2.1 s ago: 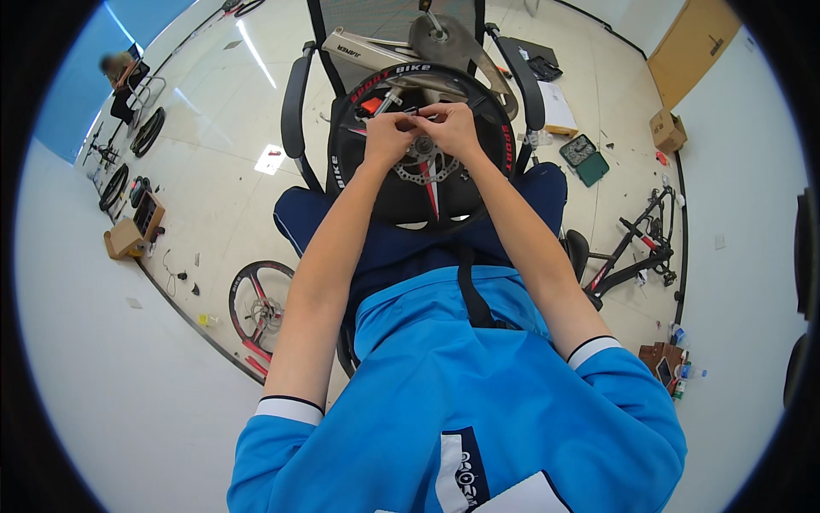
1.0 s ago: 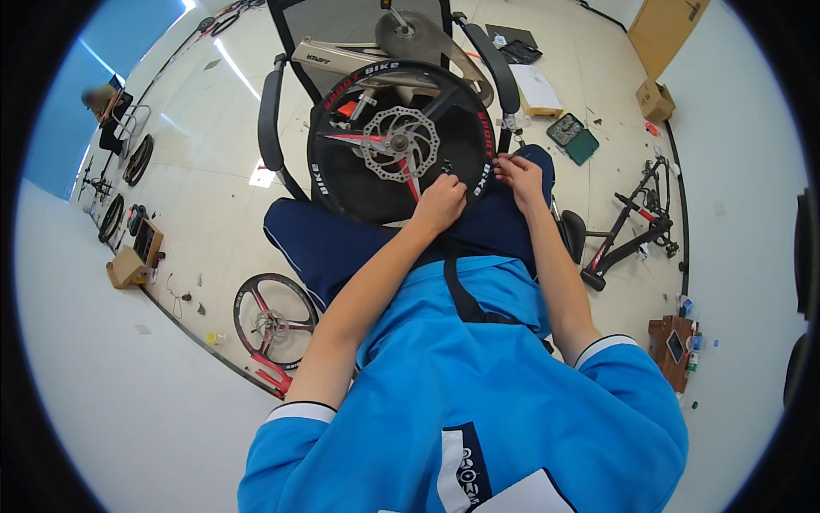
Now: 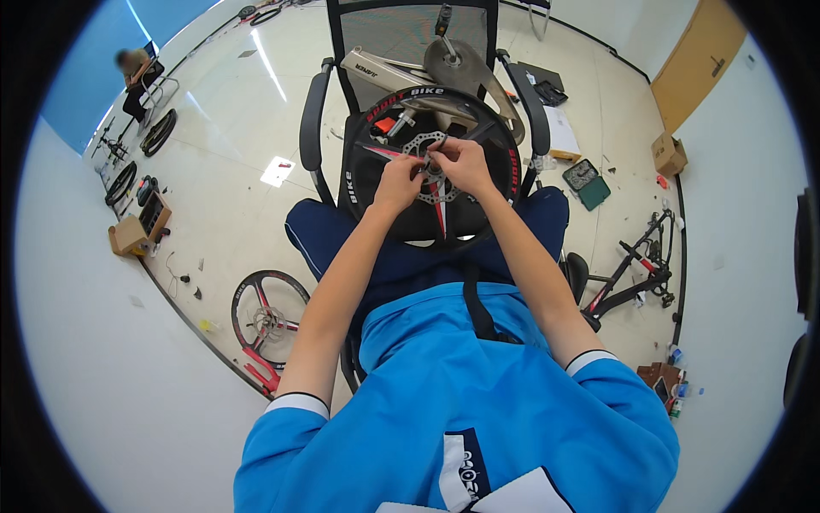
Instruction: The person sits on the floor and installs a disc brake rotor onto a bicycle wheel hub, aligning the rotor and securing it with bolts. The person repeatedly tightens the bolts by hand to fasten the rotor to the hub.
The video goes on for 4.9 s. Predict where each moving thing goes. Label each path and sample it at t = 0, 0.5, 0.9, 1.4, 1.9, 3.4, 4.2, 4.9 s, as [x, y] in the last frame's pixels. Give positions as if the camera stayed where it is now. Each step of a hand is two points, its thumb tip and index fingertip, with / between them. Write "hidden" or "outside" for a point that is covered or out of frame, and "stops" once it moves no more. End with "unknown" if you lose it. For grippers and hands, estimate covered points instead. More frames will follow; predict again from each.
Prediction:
left hand: [423, 175]/[423, 165] [423, 169]/[421, 162] [423, 169]/[423, 164] [422, 148]/[423, 132] [417, 158]/[419, 153] [424, 175]/[421, 167] [422, 163]/[421, 158] [425, 169]/[422, 164]
right hand: [434, 156]/[431, 153] [436, 159]/[430, 156] [435, 159]/[430, 155] [434, 161]/[425, 154] [420, 170]/[420, 162] [423, 166]/[420, 158] stops

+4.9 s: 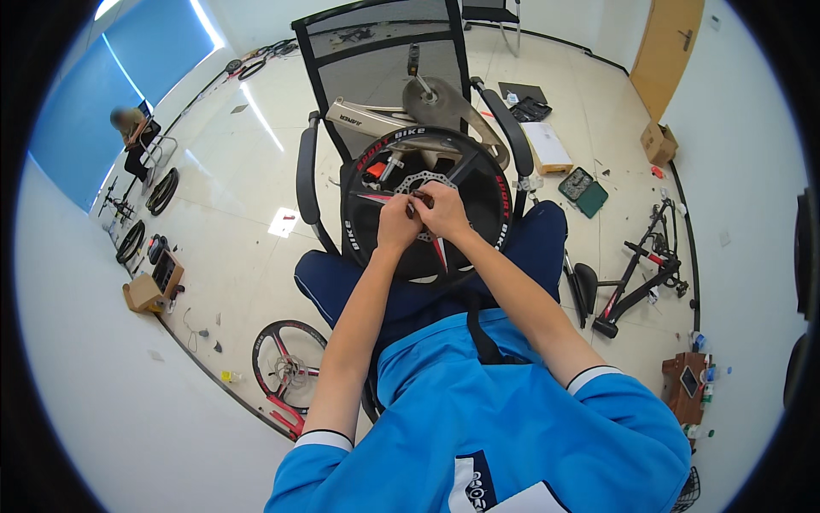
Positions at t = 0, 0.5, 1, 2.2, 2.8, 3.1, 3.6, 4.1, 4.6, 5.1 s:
small dark hex key: [419, 196] [416, 198] [450, 181] [465, 208] hidden hidden hidden hidden hidden hidden
right hand: [414, 201]/[417, 197] [411, 201]/[411, 195] [449, 182]/[444, 183] [462, 214]/[457, 218] stops

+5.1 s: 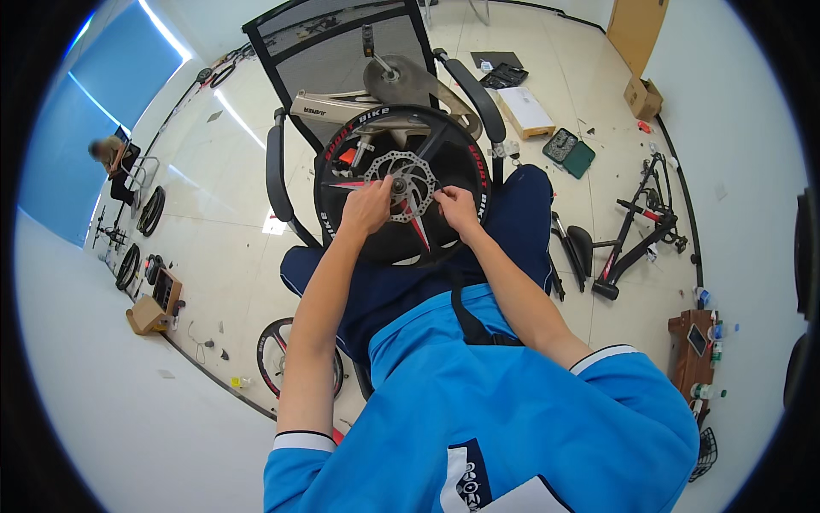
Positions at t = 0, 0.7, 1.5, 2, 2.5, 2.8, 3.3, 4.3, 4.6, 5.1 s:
silver disc brake rotor: [400, 186] [401, 186] [401, 186] [401, 186] [384, 156] [396, 156] [403, 189] stops
left hand: [393, 192]/[386, 184] [440, 217]/[436, 211] [399, 225]/[405, 231] [370, 209]/[380, 217] [347, 170]/[359, 180] [366, 169]/[366, 166] [378, 198]/[372, 196] [374, 192]/[370, 190] stops
right hand: [435, 194]/[435, 201] [429, 203]/[425, 218] [443, 192]/[447, 186] [438, 173]/[434, 177] [420, 138]/[423, 147] [428, 144]/[434, 137] [427, 178]/[438, 172] [427, 184]/[439, 182] [426, 190]/[438, 189] [427, 189]/[438, 190]

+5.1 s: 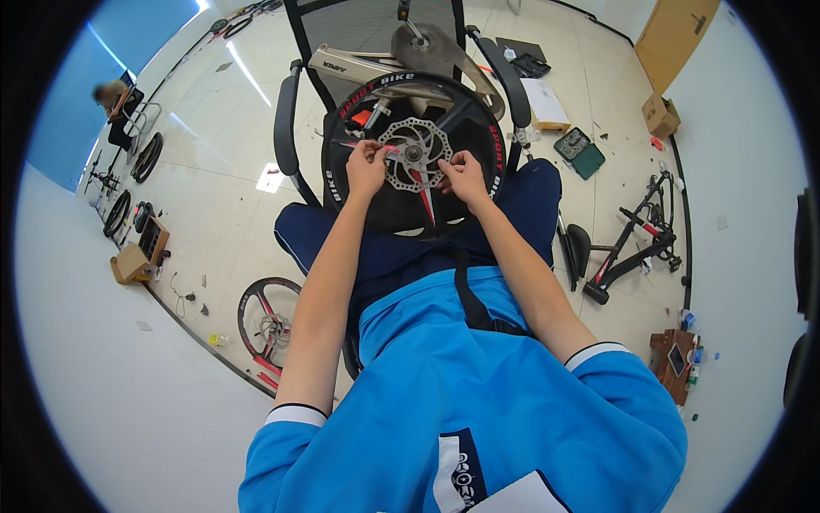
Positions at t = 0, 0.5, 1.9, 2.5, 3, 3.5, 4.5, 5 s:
left hand: [384, 149]/[379, 148] [383, 149]/[379, 148] [407, 184]/[405, 187] stops
right hand: [440, 161]/[450, 164] [441, 160]/[448, 165] [424, 165]/[426, 160] [442, 155]/[441, 152] [441, 149]/[440, 146] [426, 163]/[426, 159] [442, 157]/[442, 154] [423, 163]/[422, 161]

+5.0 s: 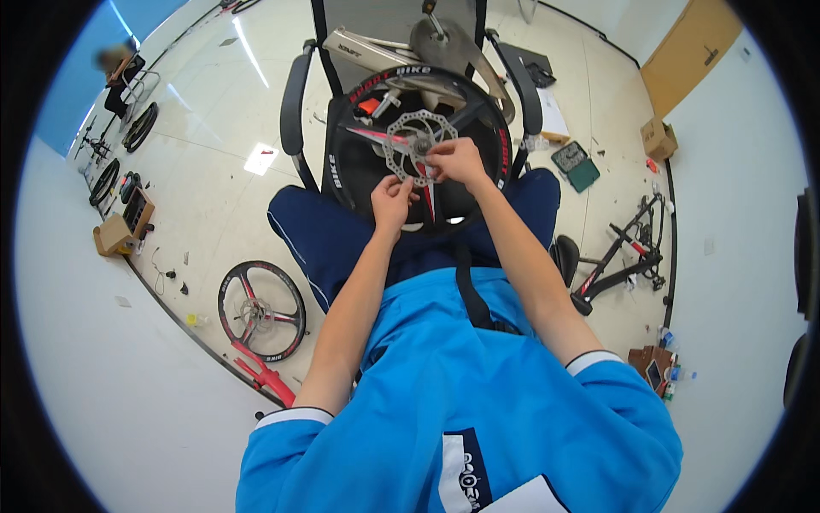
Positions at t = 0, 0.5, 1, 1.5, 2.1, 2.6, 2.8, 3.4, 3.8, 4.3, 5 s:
small dark hex key: hidden hidden hidden hidden hidden hidden hidden [470, 171] [476, 170] [462, 146] [432, 159]
left hand: [412, 178]/[410, 181] [414, 178]/[411, 180] [412, 177]/[410, 179] [413, 177]/[411, 181] [413, 177]/[409, 179] [413, 178]/[411, 180] [413, 177]/[411, 179] [410, 177]/[410, 181] [409, 178]/[410, 183] [399, 168]/[396, 171] [434, 161]/[432, 151]
right hand: [430, 159]/[428, 157] [432, 157]/[431, 156] [433, 157]/[433, 154] [434, 158]/[433, 154] [432, 159]/[432, 155] [429, 160]/[434, 156] [426, 159]/[435, 155] [476, 176]/[477, 171] [481, 173]/[487, 170] [443, 154]/[445, 151] [432, 162]/[433, 157]

